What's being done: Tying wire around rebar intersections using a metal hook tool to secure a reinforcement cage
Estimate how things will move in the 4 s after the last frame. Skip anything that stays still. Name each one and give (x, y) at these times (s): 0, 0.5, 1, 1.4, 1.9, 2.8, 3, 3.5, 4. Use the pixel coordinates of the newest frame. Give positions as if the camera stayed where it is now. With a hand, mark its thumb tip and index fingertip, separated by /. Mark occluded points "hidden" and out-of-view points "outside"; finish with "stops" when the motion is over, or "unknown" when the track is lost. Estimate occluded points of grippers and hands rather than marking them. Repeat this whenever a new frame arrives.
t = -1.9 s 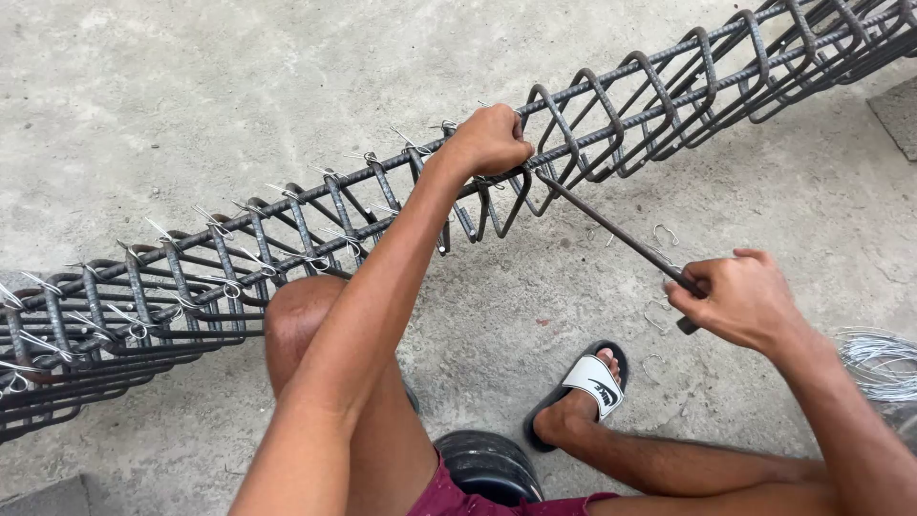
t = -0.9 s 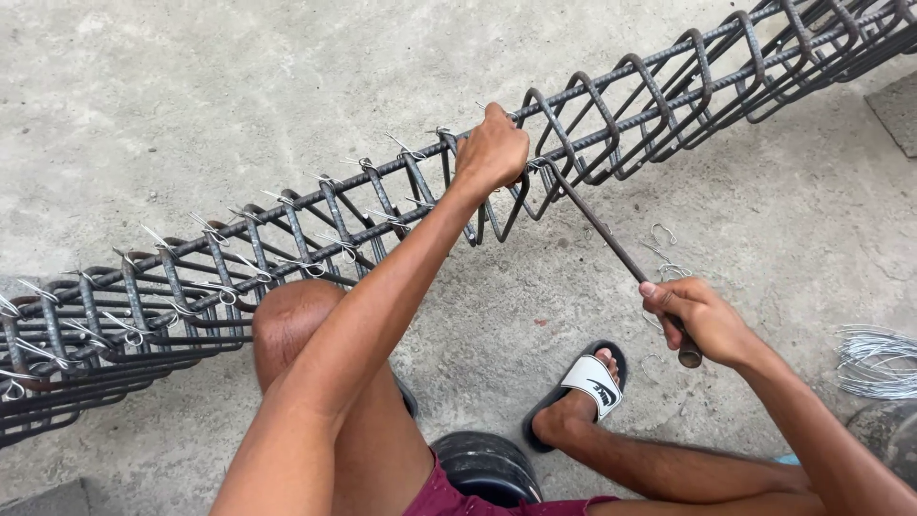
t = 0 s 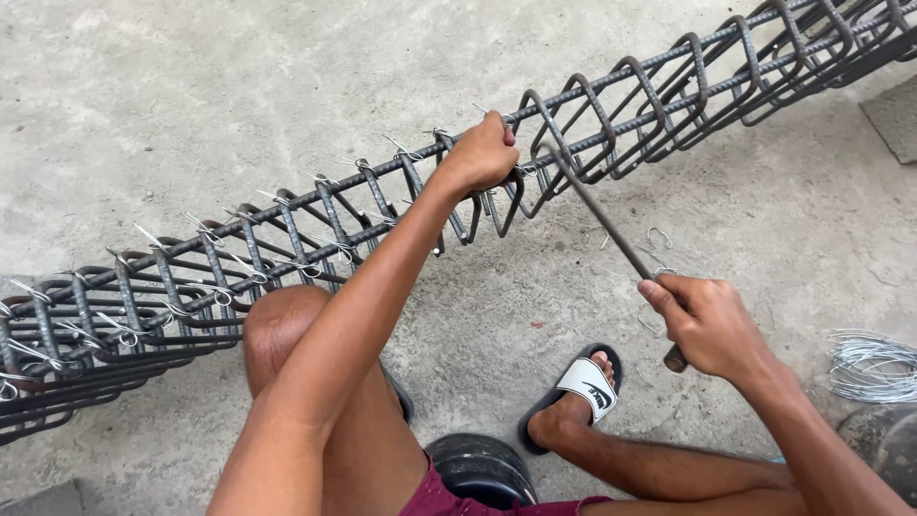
metal hook tool: (625, 248) (595, 122) (546, 143) (551, 127) (537, 125) (538, 118) (557, 104) (533, 107) (528, 107)
left hand: (501, 156)/(508, 144) (450, 106)/(462, 108) (451, 137)/(465, 133) (490, 190)/(490, 153) (493, 187)/(495, 152) (498, 190)/(504, 151) (491, 140)/(487, 134) (499, 154)/(487, 161) (485, 156)/(480, 141)
right hand: (643, 288)/(649, 320) (610, 166)/(605, 130) (576, 168)/(555, 150) (575, 156)/(563, 135) (563, 150)/(547, 130) (558, 146)/(542, 124) (574, 145)/(568, 146) (513, 169)/(533, 168) (511, 176)/(530, 171)

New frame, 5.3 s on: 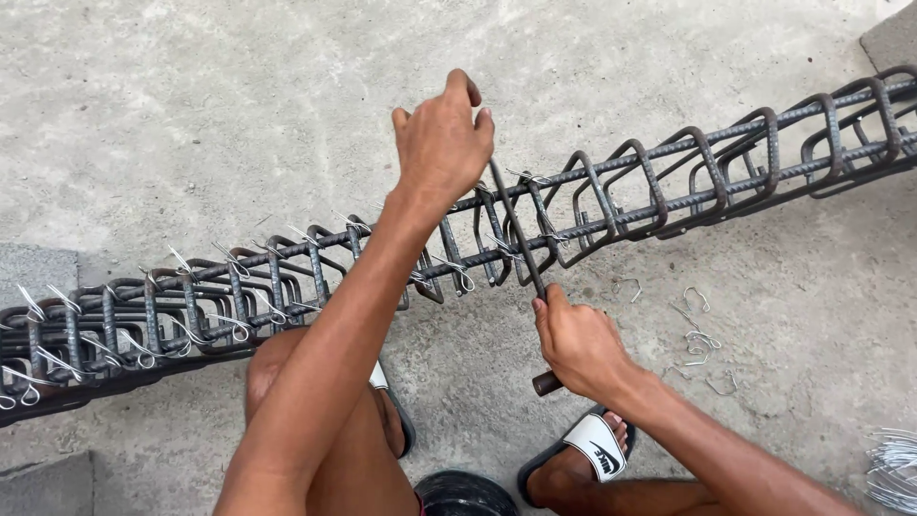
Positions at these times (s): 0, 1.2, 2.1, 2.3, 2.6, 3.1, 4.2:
metal hook tool: (519, 236) (583, 208) (805, 390) (718, 360) (654, 328) (647, 332) (798, 436)
left hand: (482, 115)/(474, 103) (504, 108)/(494, 90) (596, 314)/(570, 341) (578, 292)/(563, 277) (564, 308)/(546, 291) (576, 287)/(565, 274) (581, 288)/(591, 280)
right hand: (537, 304)/(546, 319) (596, 255)/(595, 276) (802, 382)/(792, 402) (711, 360)/(712, 353) (646, 325)/(646, 327) (651, 332)/(643, 331) (836, 481)/(789, 432)

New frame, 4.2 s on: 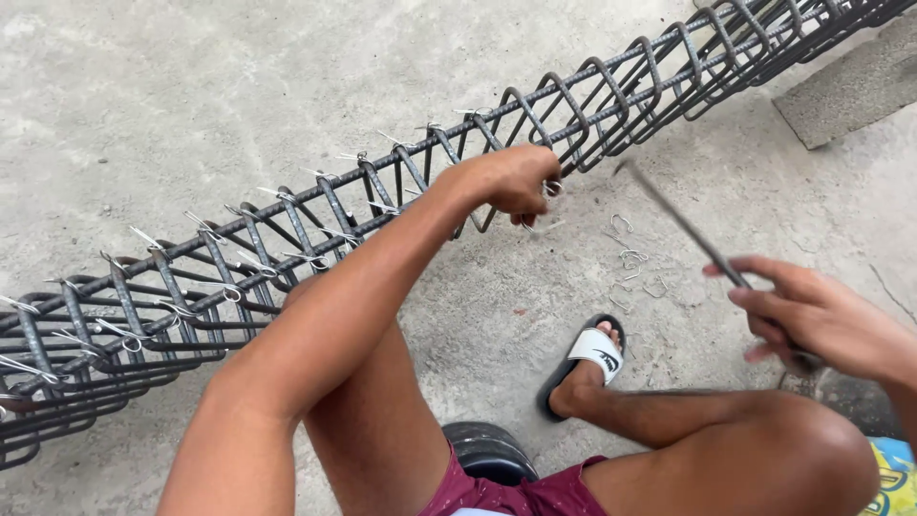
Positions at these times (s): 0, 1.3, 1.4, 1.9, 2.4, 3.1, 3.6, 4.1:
metal hook tool: (712, 255) (632, 39) stops
short piece of tie wire: (550, 198) (534, 205) (539, 214) (608, 201) (621, 173) (598, 168) (532, 67) (514, 172)
left hand: (536, 212)/(541, 207) (553, 185)/(547, 193) (555, 197)/(556, 198) (600, 189)/(608, 221) (611, 160)/(582, 205) (588, 161)/(572, 198) (524, 70)/(520, 115) (522, 163)/(523, 186)
right hand: (739, 291)/(704, 276) (555, 217)/(553, 175) (565, 220)/(566, 192) (627, 178)/(611, 209) (643, 175)/(624, 218) (631, 176)/(579, 202) (622, 181)/(605, 179) (600, 170)/(582, 162)

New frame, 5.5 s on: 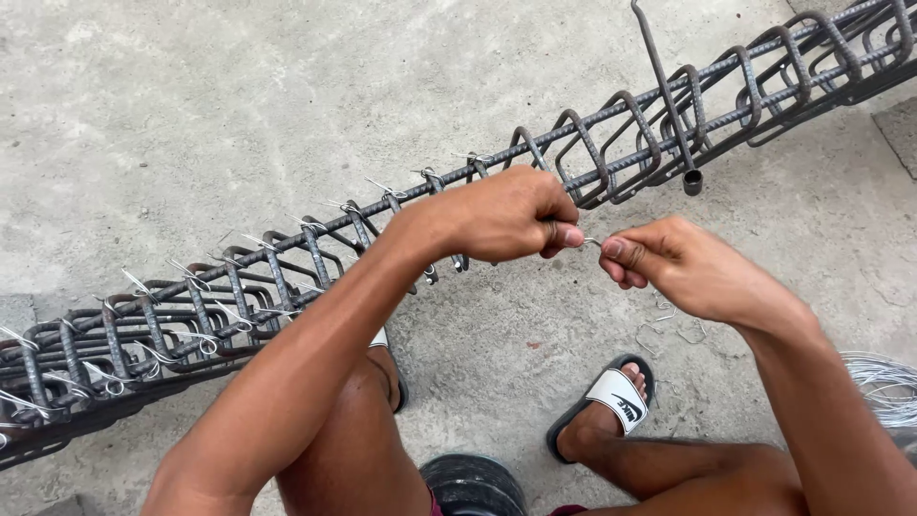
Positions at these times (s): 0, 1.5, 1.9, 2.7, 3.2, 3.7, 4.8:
short piece of tie wire: (590, 241) (595, 242) (585, 232) (606, 250) (607, 294) (602, 252) (599, 267)
left hand: (578, 243)/(546, 265) (580, 235)/(570, 267) (587, 203)/(562, 243) (606, 227)/(558, 272) (605, 278)/(560, 318) (580, 243)/(579, 235) (620, 237)/(567, 282)
right hand: (605, 250)/(625, 294) (607, 248)/(615, 285) (610, 249)/(616, 278) (618, 262)/(644, 302) (630, 306)/(646, 333) (609, 260)/(596, 307) (607, 273)/(607, 323)

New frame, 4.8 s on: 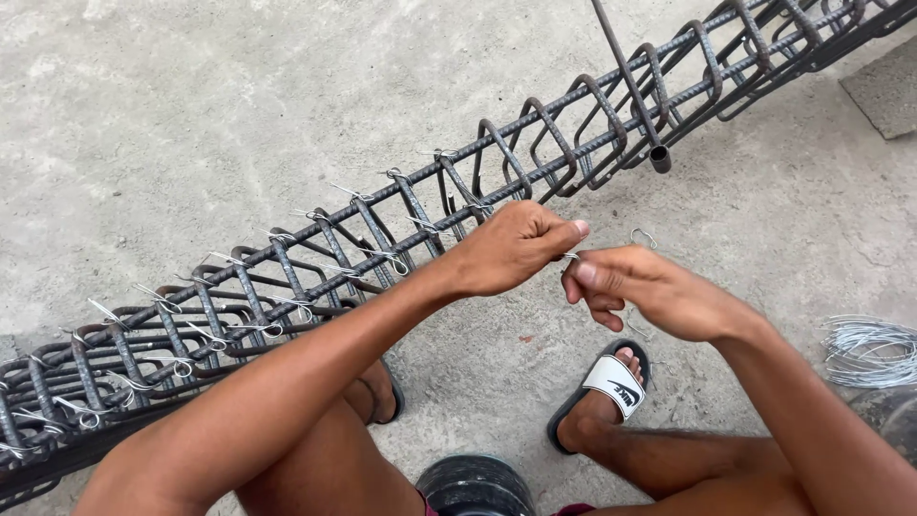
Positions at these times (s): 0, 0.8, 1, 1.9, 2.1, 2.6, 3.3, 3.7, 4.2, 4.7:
metal hook tool: (630, 82) (630, 82) (630, 82) (630, 82) (630, 82) (630, 82) (594, 67) (478, 181) (488, 137) (497, 133)
short piece of tie wire: (572, 257) (603, 307) (597, 333) (594, 209) (588, 214) (528, 258) (413, 95) (431, 133) (472, 163) (467, 160)
left hand: (588, 225)/(542, 274) (601, 284)/(563, 330) (605, 311)/(555, 350) (572, 187)/(553, 236) (564, 191)/(555, 249) (518, 252)/(503, 278) (430, 157)/(403, 137) (457, 220)/(425, 145) (480, 250)/(445, 174) (478, 243)/(437, 176)
right hand: (581, 262)/(587, 311) (622, 301)/(601, 334) (614, 316)/(651, 379) (617, 243)/(584, 285) (615, 239)/(596, 277) (640, 184)/(656, 152) (644, 151)/(626, 147) (541, 245)/(528, 250) (554, 209)/(540, 204) (558, 212)/(537, 204)

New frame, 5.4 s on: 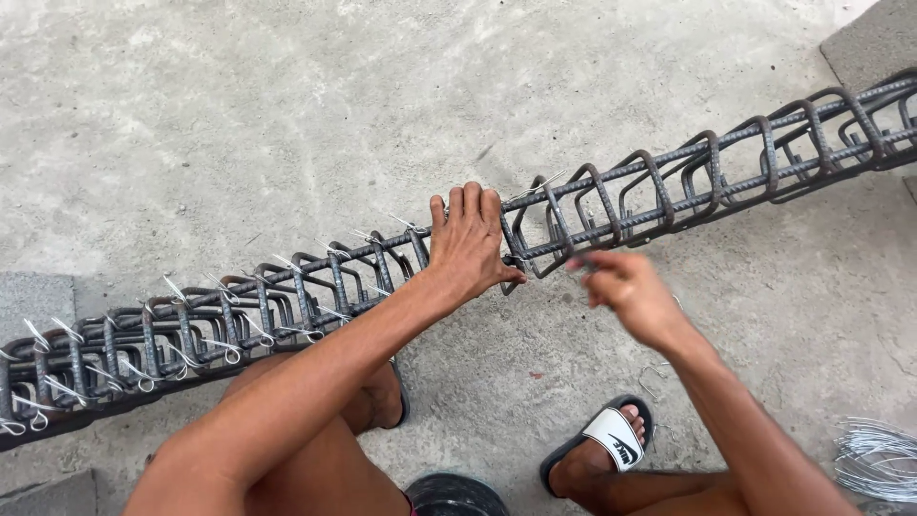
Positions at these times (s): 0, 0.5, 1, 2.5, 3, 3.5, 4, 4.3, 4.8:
metal hook tool: (552, 229) (637, 173) (640, 175) (564, 226) (572, 206) (623, 182) (623, 174) (620, 172) (609, 165)
short piece of tie wire: (516, 196) (537, 166) (540, 149) (560, 168) (557, 172) (494, 126) (530, 155) (511, 141) (552, 260)
left hand: (517, 279)/(491, 209) (542, 227)/(511, 208) (530, 198)/(520, 184) (548, 247)/(530, 196) (548, 248)/(529, 203) (510, 151)/(491, 167) (519, 166)/(504, 196) (497, 155)/(478, 187) (536, 252)/(506, 271)
right hand: (591, 279)/(570, 270) (640, 245)/(654, 222) (644, 245)/(653, 212) (590, 296)/(579, 253) (595, 286)/(591, 245) (636, 261)/(644, 222) (622, 235)/(648, 202) (618, 250)/(648, 207) (566, 274)/(564, 248)

